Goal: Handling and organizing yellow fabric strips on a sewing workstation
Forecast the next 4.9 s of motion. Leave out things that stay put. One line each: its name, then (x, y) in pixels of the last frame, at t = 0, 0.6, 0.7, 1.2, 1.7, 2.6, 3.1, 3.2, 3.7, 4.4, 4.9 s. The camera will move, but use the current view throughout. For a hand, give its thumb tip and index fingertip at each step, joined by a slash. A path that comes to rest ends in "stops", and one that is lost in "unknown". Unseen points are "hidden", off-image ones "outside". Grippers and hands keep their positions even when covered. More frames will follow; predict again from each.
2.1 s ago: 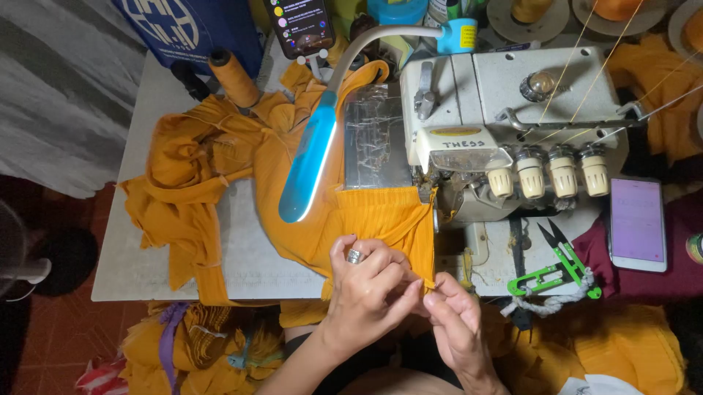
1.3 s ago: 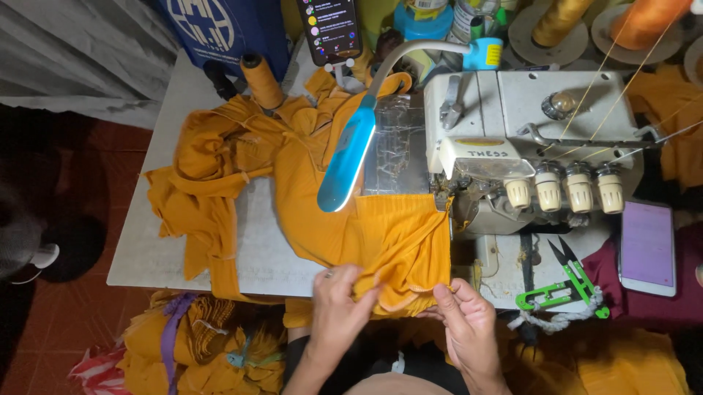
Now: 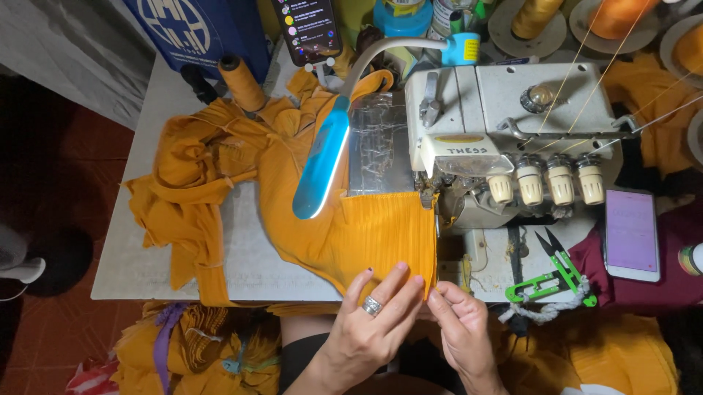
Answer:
yellow garment with long strap: (346, 236) (344, 233) (345, 230) (335, 217) (334, 202) (337, 225) (339, 226) (339, 224) (345, 222) (338, 193) (305, 172)
left hand: (415, 310)/(425, 294) (416, 299)/(426, 278) (418, 301)/(421, 278) (412, 252)/(421, 220) (418, 223)/(412, 173) (419, 257)/(426, 208) (418, 245)/(442, 201) (414, 247)/(445, 205) (412, 268)/(439, 251) (387, 246)/(412, 244) (380, 185)/(395, 190)
right hand: (428, 294)/(418, 297) (430, 285)/(420, 300) (430, 279)/(421, 294) (441, 235)/(427, 253) (431, 261)/(419, 282) (462, 294)/(461, 291) (522, 348)/(513, 332) (539, 345)/(525, 333) (461, 276)/(469, 273) (444, 302)/(442, 299) (423, 266)/(424, 270)

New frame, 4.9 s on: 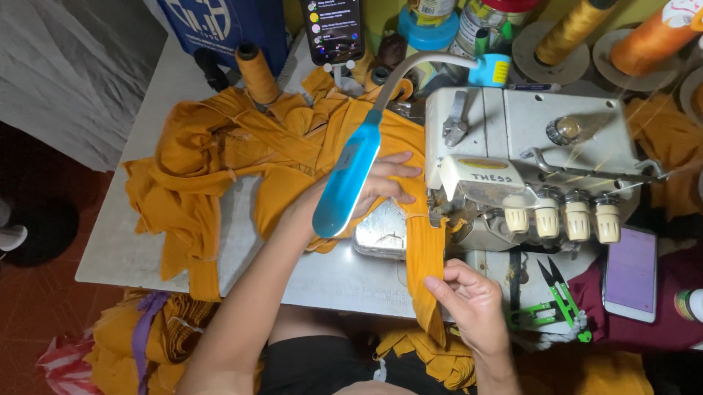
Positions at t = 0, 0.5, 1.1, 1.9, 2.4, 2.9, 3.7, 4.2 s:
yellow garment with long strap: (319, 176) (335, 195) (340, 192) (337, 190) (333, 202) (309, 194) (304, 196) (301, 198)
left hand: (394, 197)/(409, 205) (359, 312)/(370, 298) outside outside (441, 321)/(447, 279) (423, 245)/(423, 195) (424, 301)/(428, 261) (424, 250)/(416, 199)
right hand: (429, 285)/(430, 290) (414, 357)/(406, 344) outside outside unknown

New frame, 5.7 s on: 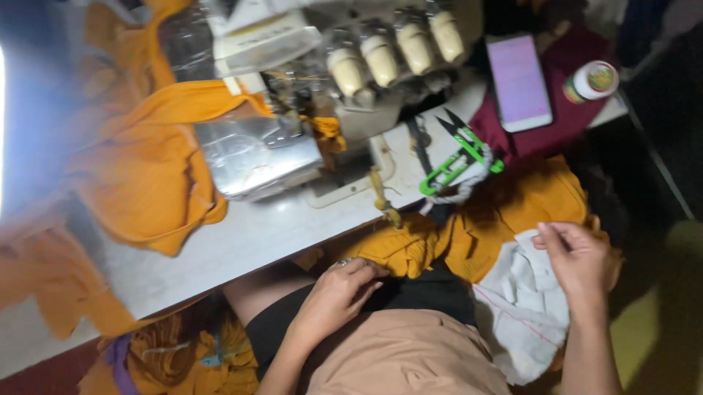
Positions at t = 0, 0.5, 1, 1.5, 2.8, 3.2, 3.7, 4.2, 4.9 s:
yellow garment with long strap: (511, 214) (511, 214) (507, 214) (505, 263) outside (314, 307) (283, 328) (287, 283) (256, 302)
left hand: (378, 285)/(384, 274) (390, 269)/(396, 257) (396, 272)/(402, 258) (475, 293)/(455, 266) (109, 319)/(99, 296) (318, 318)/(306, 262) (304, 301)/(300, 248) (305, 304)/(256, 258) (291, 292)/(277, 246)
right hand: (541, 226)/(540, 229) (461, 240)/(469, 232) (463, 244)/(469, 240) (536, 250)/(527, 247) (313, 379)/(303, 295) (350, 241)/(347, 240) (344, 244)/(295, 271) (345, 229)/(337, 220) (309, 264)/(311, 258)

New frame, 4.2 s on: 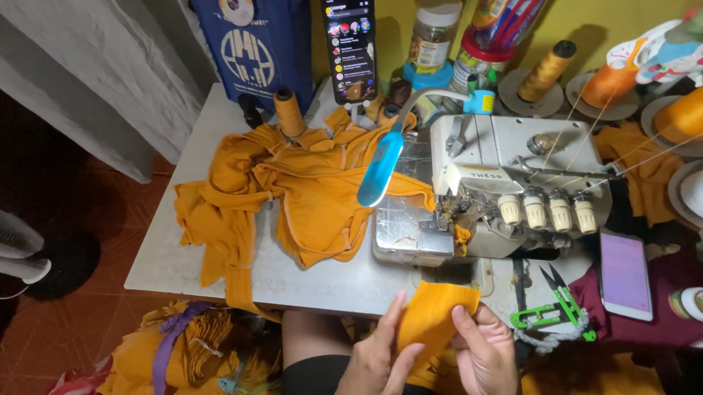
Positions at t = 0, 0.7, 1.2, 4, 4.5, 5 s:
yellow garment with long strap: (434, 318) (408, 320) (404, 327) (455, 286) (445, 287) (443, 285)
left hand: (418, 347)/(403, 296) (412, 333)/(407, 297) (413, 324)/(405, 318) (447, 264)/(442, 247) (438, 234)/(432, 204) (433, 183)/(424, 159)
right hand: (456, 312)/(452, 302) (423, 322)/(422, 320) (421, 324)/(425, 321) unknown

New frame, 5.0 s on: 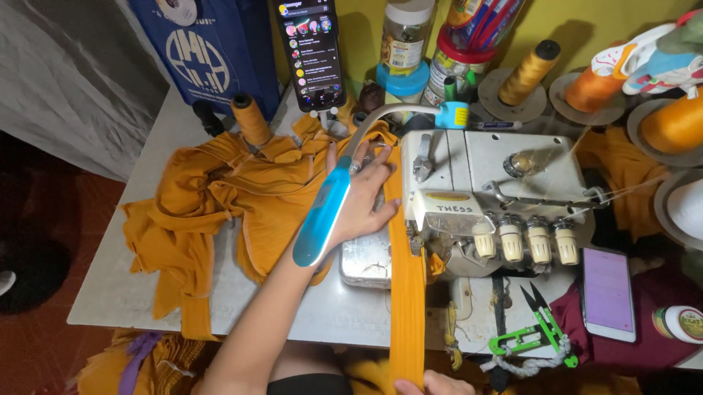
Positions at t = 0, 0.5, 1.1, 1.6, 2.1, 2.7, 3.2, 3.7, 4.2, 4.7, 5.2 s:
blue gooseneck LED lamp: (323, 214) (323, 214) (323, 214) (323, 214) (323, 214) (323, 214) (317, 225) (271, 180) (273, 198) stops
yellow garment with long strap: (408, 318) (400, 321) outside (392, 393) outside outside (384, 391) (380, 392) (381, 393) outside outside
left hand: (398, 201)/(389, 173) (344, 252)/(337, 270) outside outside outside (331, 390)/(335, 369) (335, 220)/(355, 198) (290, 218)/(284, 154) (345, 390)/(342, 381) outside outside
right hand: (395, 380)/outside (391, 351)/(387, 340) outside outside unknown

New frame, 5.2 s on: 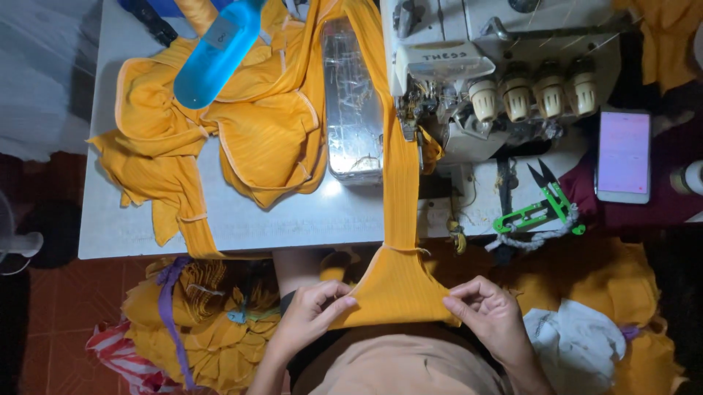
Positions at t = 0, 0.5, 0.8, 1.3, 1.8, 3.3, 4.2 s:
yellow garment with long strap: (395, 287) (398, 291) (389, 259) (371, 202) (350, 150) (322, 148) (341, 158)
left hand: (353, 300)/(350, 303) (349, 311)/(346, 310) (339, 266)/(342, 262) (344, 160)/(334, 162) (336, 83)/(336, 82) (380, 176)/(348, 179) (328, 69)/(322, 40)
right hand: (447, 302)/(450, 294) (442, 324)/(448, 322) (434, 290)/(442, 257) (424, 227)/(426, 206) (414, 169)/(409, 150) (392, 203)/(377, 185) (371, 211)/(370, 190)

